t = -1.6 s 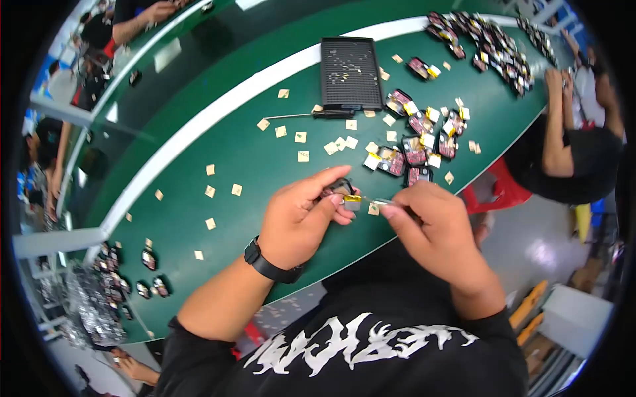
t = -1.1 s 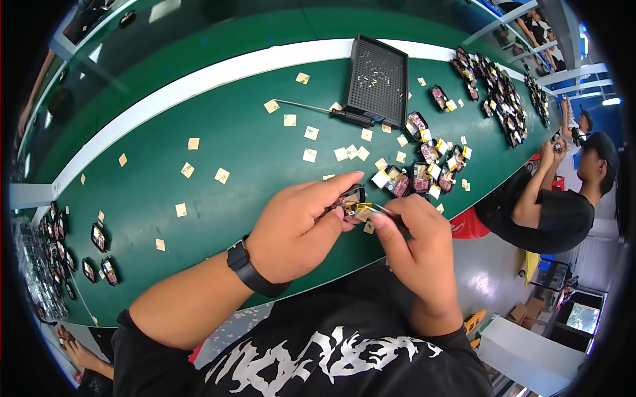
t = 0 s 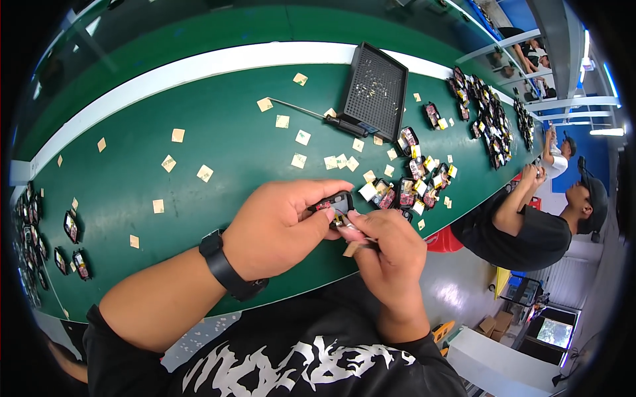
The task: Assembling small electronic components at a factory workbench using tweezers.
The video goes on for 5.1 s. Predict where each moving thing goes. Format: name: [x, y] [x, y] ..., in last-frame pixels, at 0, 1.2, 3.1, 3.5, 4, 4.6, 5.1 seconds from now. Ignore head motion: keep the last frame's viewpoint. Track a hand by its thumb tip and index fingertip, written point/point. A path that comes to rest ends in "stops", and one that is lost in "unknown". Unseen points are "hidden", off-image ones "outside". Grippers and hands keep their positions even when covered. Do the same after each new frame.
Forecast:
metal tweezers: [358, 230] [348, 207] hidden [403, 265] [388, 294] [388, 239] [398, 241]
black watch case with circuit board: [335, 206] [339, 203] [243, 188] [89, 231] [92, 236] stops
black watch case with circuit board: [404, 215] [404, 215] [404, 215] [392, 221] [377, 245] [339, 213] [345, 212]
left hand: [332, 211]/[349, 186] [324, 213]/[348, 185] [249, 197]/[254, 167] [86, 232]/[79, 219] [363, 245]/[364, 199] [342, 221]/[351, 191] [340, 221]/[355, 193]
right hand: [348, 230]/[356, 212] [352, 214]/[353, 205] [398, 226]/[408, 216] [394, 237]/[408, 227] [389, 256]/[394, 254] [372, 240]/[396, 249] [367, 248]/[388, 228]

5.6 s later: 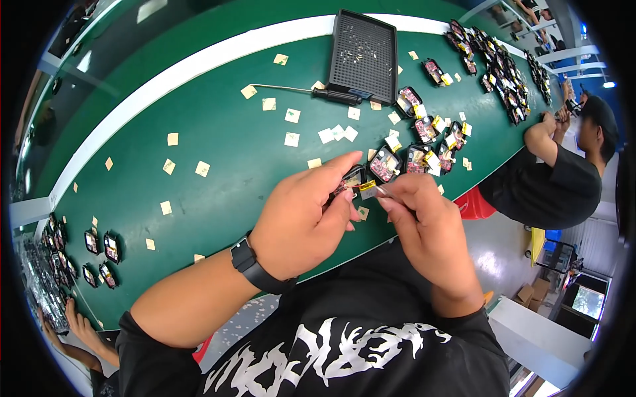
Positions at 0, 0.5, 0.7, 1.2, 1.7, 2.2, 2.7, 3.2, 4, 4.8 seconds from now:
metal tweezers: [388, 194] [365, 191] [366, 191] [383, 214] [370, 191] [357, 186] hidden hidden hidden [400, 252]
black watch case with circuit board: [350, 183] [354, 184] [355, 184] [348, 184] [346, 186] [347, 183] [350, 203] [343, 198] [346, 200] [357, 214]
left hand: [345, 196]/[358, 158] [344, 203]/[357, 166] [345, 201]/[360, 170] [345, 193]/[354, 163] [345, 197]/[357, 164] [345, 201]/[357, 164] [353, 217]/[368, 176] [347, 209]/[349, 190] [349, 211]/[357, 188] [334, 232]/[372, 184]
right hand: [386, 206]/[390, 192] [382, 202]/[378, 189] [383, 200]/[380, 187] [368, 219]/[369, 194] [371, 201]/[370, 195] [360, 194]/[362, 189] [366, 202]/[365, 197] [362, 201]/[356, 200] [363, 209]/[366, 214] [385, 257]/[403, 238]

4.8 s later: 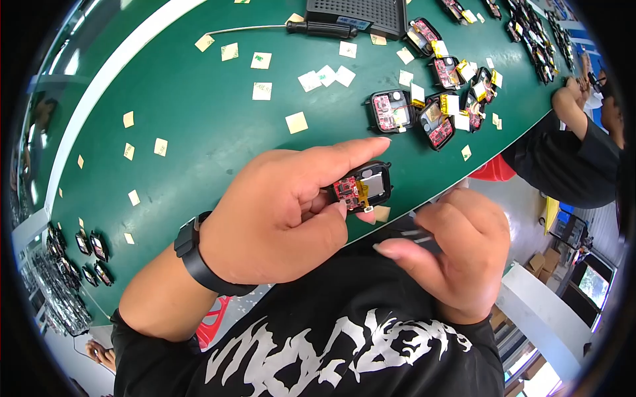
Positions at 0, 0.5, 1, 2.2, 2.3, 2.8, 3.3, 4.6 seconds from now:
metal tweezers: [417, 236] [392, 212] [371, 234] [426, 167] [422, 146] [425, 155] [418, 174] [379, 220]
black watch case with circuit board: [361, 187] [361, 191] [362, 203] [355, 176] [356, 168] [355, 168] [360, 168] [370, 182]
black watch case with circuit board: [390, 111] [390, 111] [390, 111] [390, 111] [390, 111] [398, 124] [409, 160] [386, 159]
left hand: [328, 212]/[380, 144] [325, 212]/[378, 149] [326, 220]/[382, 170] [350, 196]/[374, 162] [356, 186]/[377, 152] [338, 193]/[376, 143] [329, 178]/[373, 144] [350, 174]/[385, 162]
right hand: [398, 241]/[421, 220] [414, 229]/[419, 202] [399, 236]/[396, 216] [430, 164]/[430, 113] [421, 145]/[414, 93] [420, 151]/[413, 108] [417, 184]/[417, 152] [411, 216]/[403, 196]

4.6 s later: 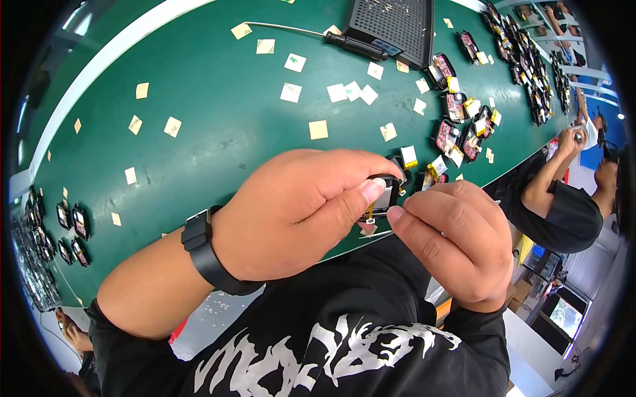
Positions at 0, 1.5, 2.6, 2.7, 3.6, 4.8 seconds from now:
metal tweezers: [382, 231] [440, 221] hidden hidden [388, 121] [349, 124]
black watch case with circuit board: [379, 196] [359, 176] [99, 247] stops
black watch case with circuit board: [397, 171] [397, 171] [395, 209] [395, 224] [305, 88] [321, 104]
left hand: [364, 185]/[393, 179] [358, 190]/[379, 159] [163, 209]/[126, 185] [322, 231]/[315, 160] [305, 96]/[314, 71] [313, 110]/[329, 85]
right hand: [409, 231]/[408, 211] [429, 216]/[439, 184] [394, 219]/[395, 200] [390, 233]/[405, 220] [398, 145]/[400, 133] [358, 147]/[373, 143]

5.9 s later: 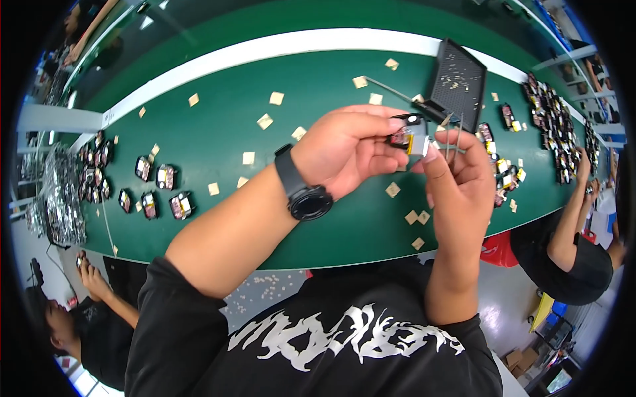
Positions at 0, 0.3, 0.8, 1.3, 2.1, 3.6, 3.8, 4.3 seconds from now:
metal tweezers: [453, 141] [444, 138] [438, 137] [457, 148] [434, 159] [429, 172] [423, 169] hidden
black watch case with circuit board: [408, 134] [399, 127] [400, 118] [406, 138] [408, 139] [412, 142] [410, 138] [408, 135]
left hand: [389, 116]/[405, 123] [382, 109]/[401, 122] [376, 99]/[401, 113] [400, 143]/[398, 128] [401, 150]/[404, 142] [400, 151]/[404, 137] stops
right hand: [425, 151]/[436, 137] [412, 141]/[425, 124] [408, 137]/[419, 111] [429, 153]/[429, 148] [416, 157]/[419, 147] [419, 170]/[425, 144] [415, 170]/[420, 141] [406, 172]/[413, 138]

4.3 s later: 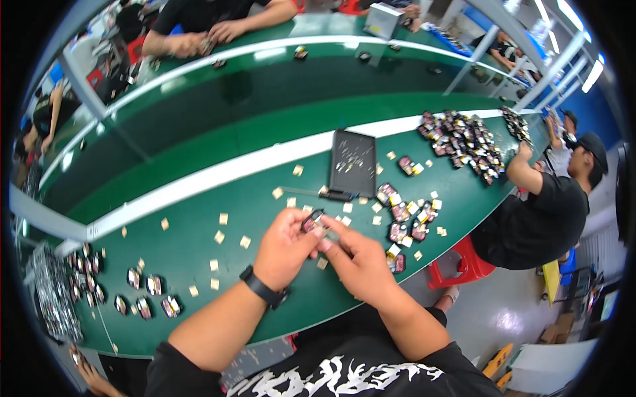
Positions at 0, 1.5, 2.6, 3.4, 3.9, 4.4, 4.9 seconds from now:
metal tweezers: hidden hidden hidden [353, 257] [338, 240] [354, 255] hidden
black watch case with circuit board: [314, 221] hidden hidden [185, 286] stops
black watch case with circuit board: [397, 263] [385, 238] [353, 271] [327, 247] [321, 233] [321, 252] [328, 255]
left hand: [321, 233]/[319, 221] [231, 271]/[227, 268] [325, 265]/[348, 248] [327, 257]/[325, 239] [320, 241]/[319, 221] [328, 256]/[322, 230] [337, 261]/[333, 241]
right hand: [327, 246]/[326, 220] [364, 272]/[366, 246] [337, 291]/[347, 256] [349, 266]/[353, 256] [345, 253]/[351, 253] [351, 262]/[360, 263] [345, 261]/[348, 255]

